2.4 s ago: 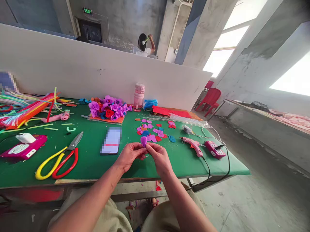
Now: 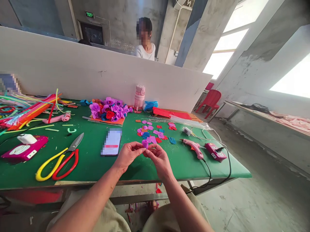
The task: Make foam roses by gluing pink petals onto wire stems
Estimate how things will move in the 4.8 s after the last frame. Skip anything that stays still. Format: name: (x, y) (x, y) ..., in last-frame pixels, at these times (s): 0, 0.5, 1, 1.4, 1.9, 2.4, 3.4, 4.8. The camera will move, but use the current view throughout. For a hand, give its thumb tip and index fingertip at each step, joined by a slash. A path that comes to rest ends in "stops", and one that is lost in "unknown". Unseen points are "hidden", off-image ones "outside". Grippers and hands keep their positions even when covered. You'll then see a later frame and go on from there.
pink-purple foam rosebud on wire stem: (145, 144) (155, 148) (162, 150) (148, 158) (138, 152) (150, 154) (143, 152) (144, 153)
pink hot glue gun: (193, 147) (193, 147) (193, 147) (193, 147) (193, 147) (193, 147) (180, 160) (167, 166)
left hand: (147, 149)/(146, 148) (154, 157)/(151, 152) (159, 166)/(160, 156) (151, 174)/(156, 167) (145, 161)/(145, 156) (154, 164)/(153, 160) (148, 161)/(146, 156) (148, 162)/(148, 157)
right hand: (146, 150)/(148, 148) (154, 152)/(154, 150) (163, 160)/(164, 156) (152, 169)/(154, 164) (166, 162)/(165, 158) (196, 144)/(197, 142) (181, 174)/(177, 162) (173, 183)/(170, 166)

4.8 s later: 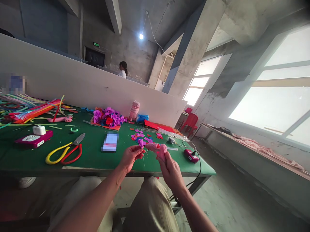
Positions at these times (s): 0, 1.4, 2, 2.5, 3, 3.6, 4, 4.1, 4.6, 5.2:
pink hot glue gun: (157, 150) (161, 150) (159, 151) (159, 152) (159, 152) (160, 152) (161, 154) (160, 153) (163, 152) (163, 153)
right hand: (161, 159)/(159, 150) (163, 159)/(163, 149) (163, 161)/(161, 153) (163, 161)/(160, 155) (163, 161)/(160, 153) (164, 161)/(163, 150) (165, 164)/(165, 151) stops

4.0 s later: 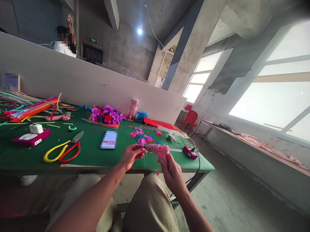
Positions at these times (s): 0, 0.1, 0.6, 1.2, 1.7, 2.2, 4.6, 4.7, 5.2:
pink hot glue gun: (159, 151) (159, 150) (162, 149) (161, 150) (162, 150) (162, 150) (174, 150) (173, 150) (178, 152)
right hand: (163, 161)/(163, 148) (162, 161)/(162, 148) (164, 160)/(164, 149) (163, 160)/(163, 149) (165, 160)/(166, 149) (165, 160)/(165, 148) (174, 149)/(176, 154) (175, 149)/(176, 152) (141, 145)/(139, 139)

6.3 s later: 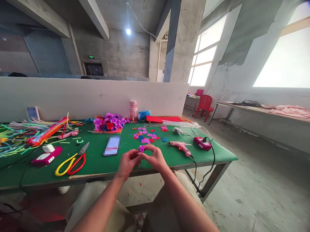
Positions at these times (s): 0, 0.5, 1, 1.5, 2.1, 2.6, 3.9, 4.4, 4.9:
pink-purple foam rosebud on wire stem: (142, 149) (141, 148) (139, 149) (140, 151) (141, 152) (140, 149) (137, 149) (130, 145) (133, 142)
left hand: (143, 154)/(142, 154) (142, 154)/(141, 153) (137, 151)/(138, 150) (139, 152)/(140, 151) (140, 153)/(141, 152) (140, 152)/(140, 151) (139, 152)/(139, 150) (133, 149)/(134, 148) (137, 151)/(137, 150)
right hand: (139, 153)/(139, 150) (146, 148)/(143, 146) (147, 147)/(147, 151) (146, 151)/(145, 153) (146, 152)/(146, 155) (146, 149)/(147, 149) (149, 145)/(145, 149) (136, 156)/(135, 158) (137, 155)/(136, 157)

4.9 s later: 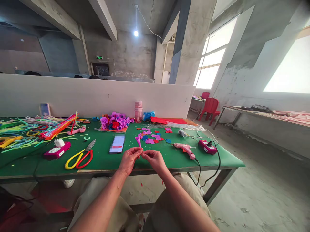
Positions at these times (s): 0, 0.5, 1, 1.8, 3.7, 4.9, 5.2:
pink-purple foam rosebud on wire stem: (139, 141) (133, 135) (135, 127) (131, 131) (140, 133) (144, 140) (144, 140)
pink hot glue gun: (185, 149) (185, 149) (185, 149) (185, 149) (185, 149) (164, 144) (154, 147)
pink-purple foam petal: hidden hidden hidden (149, 138) (146, 145) (143, 154) (143, 154)
left hand: (142, 150)/(142, 149) (139, 142)/(138, 142) (137, 132)/(136, 134) (138, 136)/(136, 139) (146, 142)/(145, 144) (141, 151)/(143, 152) (141, 152)/(143, 153)
right hand: (142, 154)/(141, 156) (143, 153)/(143, 158) (148, 146)/(149, 152) (149, 139)/(149, 138) (160, 141)/(161, 144) (165, 146)/(166, 151) (155, 150)/(155, 151)

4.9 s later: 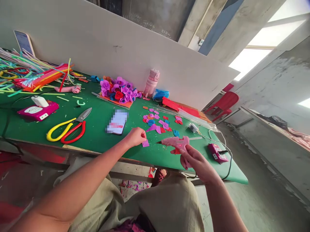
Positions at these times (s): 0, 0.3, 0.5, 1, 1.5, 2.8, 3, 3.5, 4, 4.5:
pink hot glue gun: (178, 145) (164, 144) (161, 143) (159, 143) (159, 143) (161, 141) (161, 142) (161, 141) (158, 142) (157, 143)
right hand: (181, 150)/(178, 154) (166, 151)/(164, 150) (163, 150)/(160, 147) (162, 149)/(160, 148) (161, 149)/(160, 147) (164, 147)/(164, 149) (163, 148)/(163, 148) (165, 148)/(164, 147) (161, 148)/(160, 149) (160, 149)/(158, 148)

